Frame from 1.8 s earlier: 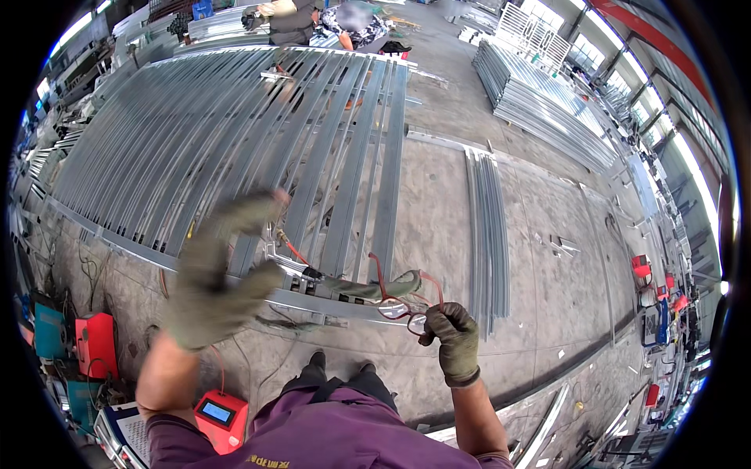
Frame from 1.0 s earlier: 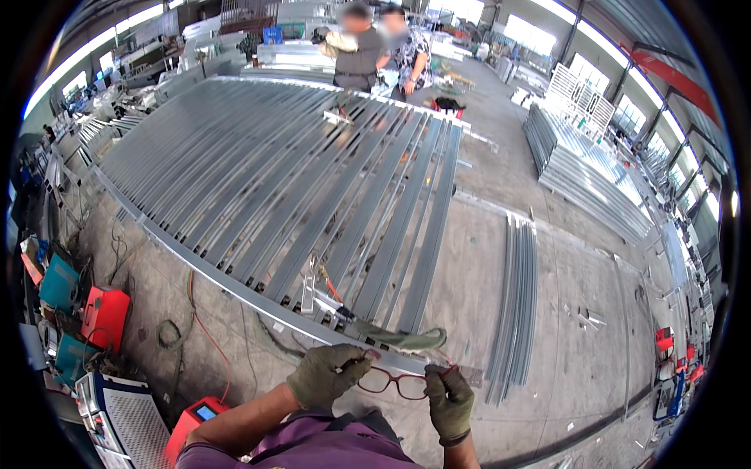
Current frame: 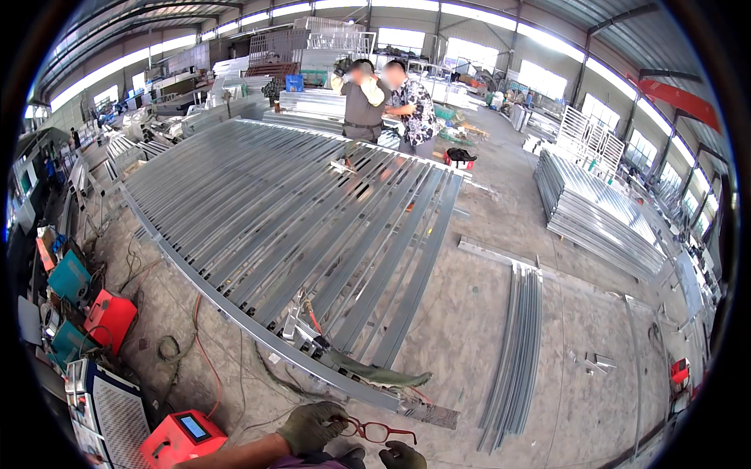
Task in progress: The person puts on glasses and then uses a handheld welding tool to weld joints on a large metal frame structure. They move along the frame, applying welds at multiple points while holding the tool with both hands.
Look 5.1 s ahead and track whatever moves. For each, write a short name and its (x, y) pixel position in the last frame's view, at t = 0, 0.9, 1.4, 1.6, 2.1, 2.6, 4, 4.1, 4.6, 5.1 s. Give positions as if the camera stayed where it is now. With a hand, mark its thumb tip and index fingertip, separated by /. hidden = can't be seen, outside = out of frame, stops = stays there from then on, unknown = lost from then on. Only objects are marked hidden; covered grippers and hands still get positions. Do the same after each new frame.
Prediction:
red-framed glasses: (363, 428) (317, 342) (299, 337) (303, 334) (316, 342) (317, 344) (301, 370) (303, 367) stops
left hand: (345, 427)/(345, 418) (294, 333)/(297, 330) (274, 333)/(276, 329) (280, 333)/(281, 329) (294, 341)/(295, 335) (296, 344)/(296, 337) (290, 374)/(289, 371) (292, 370)/(291, 367) (289, 362)/(287, 358) (290, 365)/(288, 360)
right hand: (380, 451)/(388, 442) (337, 412)/(341, 411) (332, 392)/(337, 388) (336, 393)/(342, 392) (340, 395)/(345, 392) (340, 395)/(343, 394) (343, 368)/(347, 358) stops

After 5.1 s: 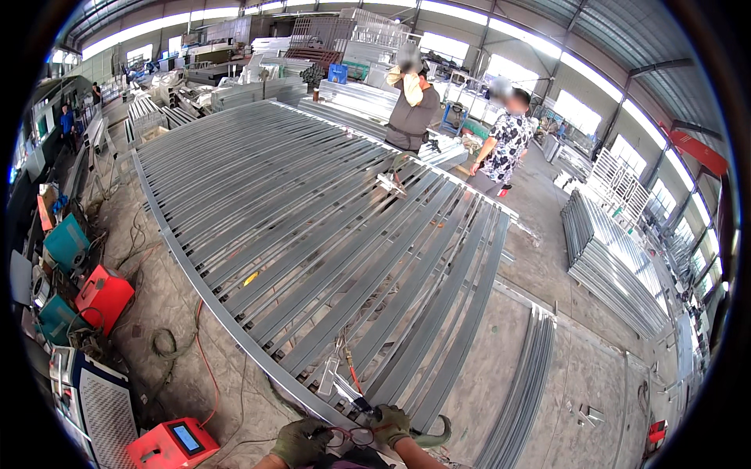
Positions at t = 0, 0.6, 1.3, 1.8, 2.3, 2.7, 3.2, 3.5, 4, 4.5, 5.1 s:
red-framed glasses: (347, 435) (349, 422) (419, 395) (438, 413) (416, 407) (433, 397) hidden hidden hidden hidden hidden
left hand: (332, 435)/(328, 426) (328, 419)/(326, 416) (371, 395)/(375, 368) (372, 414)/(375, 381) (331, 440)/(308, 399) (339, 453)/(340, 402) (305, 439)/(315, 400) (244, 433)/(247, 404) (239, 331)/(240, 323) (274, 365)/(271, 360) (263, 356)/(262, 349)
right hand: (371, 418)/(378, 409) (372, 417)/(379, 412) (367, 417)/(374, 412) (370, 422)/(376, 416) (370, 424)/(378, 418) (369, 424)/(377, 418) (372, 419)/(377, 410) (375, 420)/(380, 410) (370, 414)/(375, 400) (362, 409)/(360, 394) (355, 406)/(358, 379)

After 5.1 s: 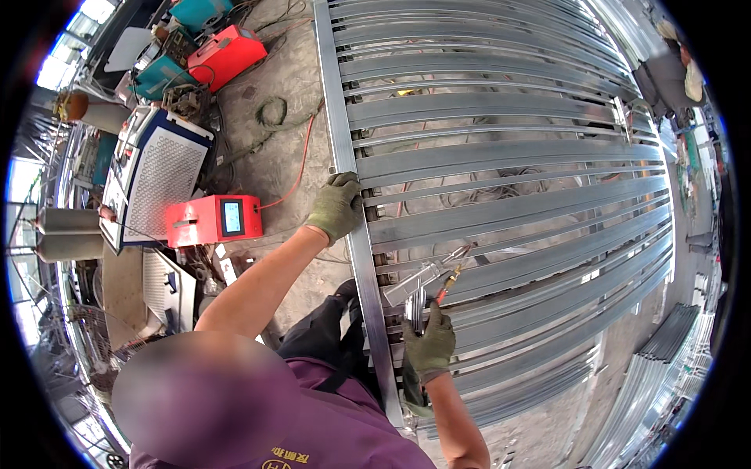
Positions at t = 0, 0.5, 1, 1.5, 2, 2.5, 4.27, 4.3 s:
silver handheld welding gun: (414, 286) (413, 281) (422, 288) (472, 320) (464, 373) (503, 438) (490, 367) (490, 357)
left hand: (356, 197)/(361, 188) (343, 144)/(321, 141) (341, 141)/(325, 150) (342, 139)/(325, 147) (337, 136)/(312, 146) (339, 132)/(316, 144) (375, 401)/(385, 392) (378, 408)/(385, 398)
right hand: (406, 324)/(437, 300) (394, 308)/(430, 286) (407, 314)/(431, 295) (448, 343)/(457, 327) (431, 388)/(460, 370) (467, 444)/(484, 431) (447, 381)/(457, 363) (449, 375)/(458, 357)

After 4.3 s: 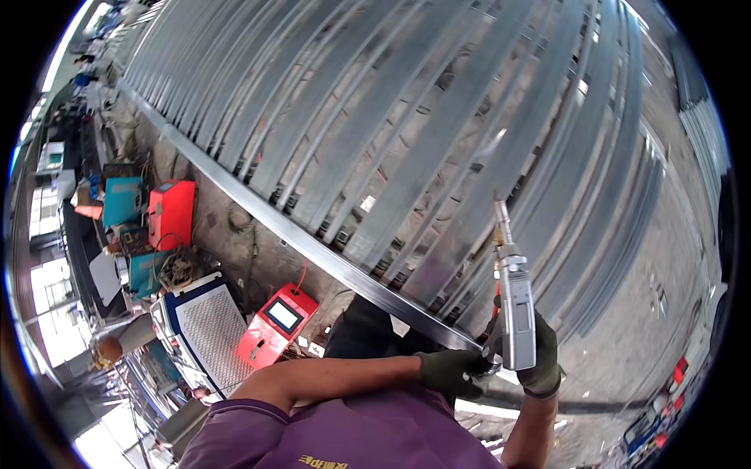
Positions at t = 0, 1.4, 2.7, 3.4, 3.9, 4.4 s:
silver handheld welding gun: (516, 308) (435, 270) (510, 260) (491, 258) (450, 252) (443, 255)
left hand: (478, 391)/(482, 376) (367, 200)/(351, 202) (404, 234)/(350, 181) (410, 230)/(357, 186) (411, 245)/(358, 206) (407, 237)/(364, 202)
right hand: (502, 337)/(503, 310) (419, 293)/(422, 275) (492, 279)/(493, 266) (475, 280)/(498, 253) (431, 243)/(442, 214) (359, 208)/(356, 189)

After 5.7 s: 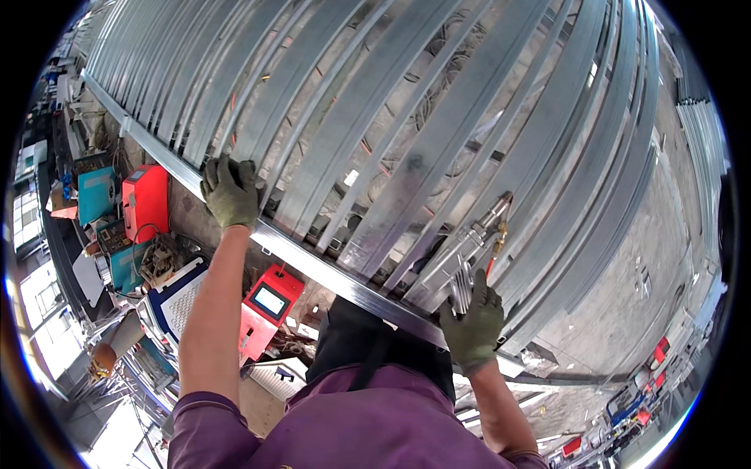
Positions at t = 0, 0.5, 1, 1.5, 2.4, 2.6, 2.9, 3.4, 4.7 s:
silver handheld welding gun: (451, 265) (514, 288) (569, 283) (385, 261) (374, 264) (374, 265) (370, 267) (375, 271) (393, 283)
right hand: (451, 303)/(484, 269) (489, 323)/(515, 281) (555, 310)/(547, 283) (398, 294)/(394, 273) (391, 296)/(389, 276) (390, 296)/(388, 277) (389, 300)/(386, 277) (392, 304)/(388, 282) (408, 314)/(404, 291)

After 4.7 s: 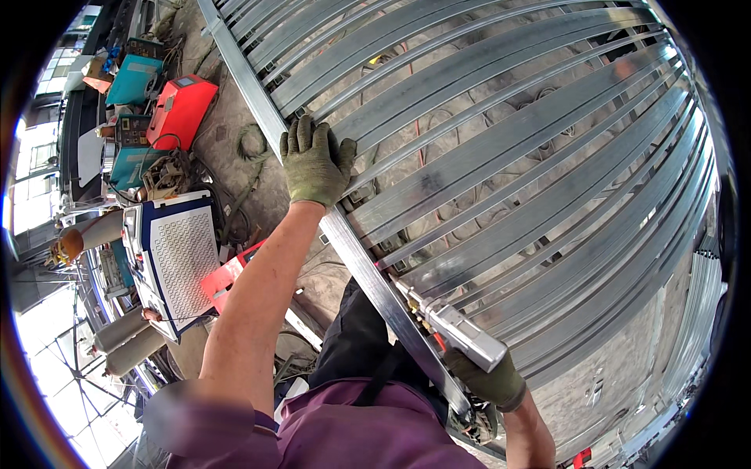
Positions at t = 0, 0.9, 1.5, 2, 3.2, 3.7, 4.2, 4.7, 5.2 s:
silver handheld welding gun: (464, 333) (460, 305) (419, 322) (436, 318) (418, 264) (417, 265) (417, 268) (419, 271) (421, 276)
left hand: (347, 144)/(325, 124) (347, 144)/(325, 127) (388, 168)/(383, 153) (422, 186)/(415, 174) (424, 185)/(403, 168) (424, 185)/(402, 169) (424, 185)/(401, 170) (423, 186)/(397, 173) (425, 186)/(412, 159)
right hand: (446, 357)/(448, 335) (435, 330)/(440, 312) (397, 341)/(412, 321) (408, 342)/(425, 319) (400, 290)/(405, 267) (399, 290)/(405, 269) (399, 294)/(405, 270) (401, 296)/(406, 274) (403, 300)/(409, 277)

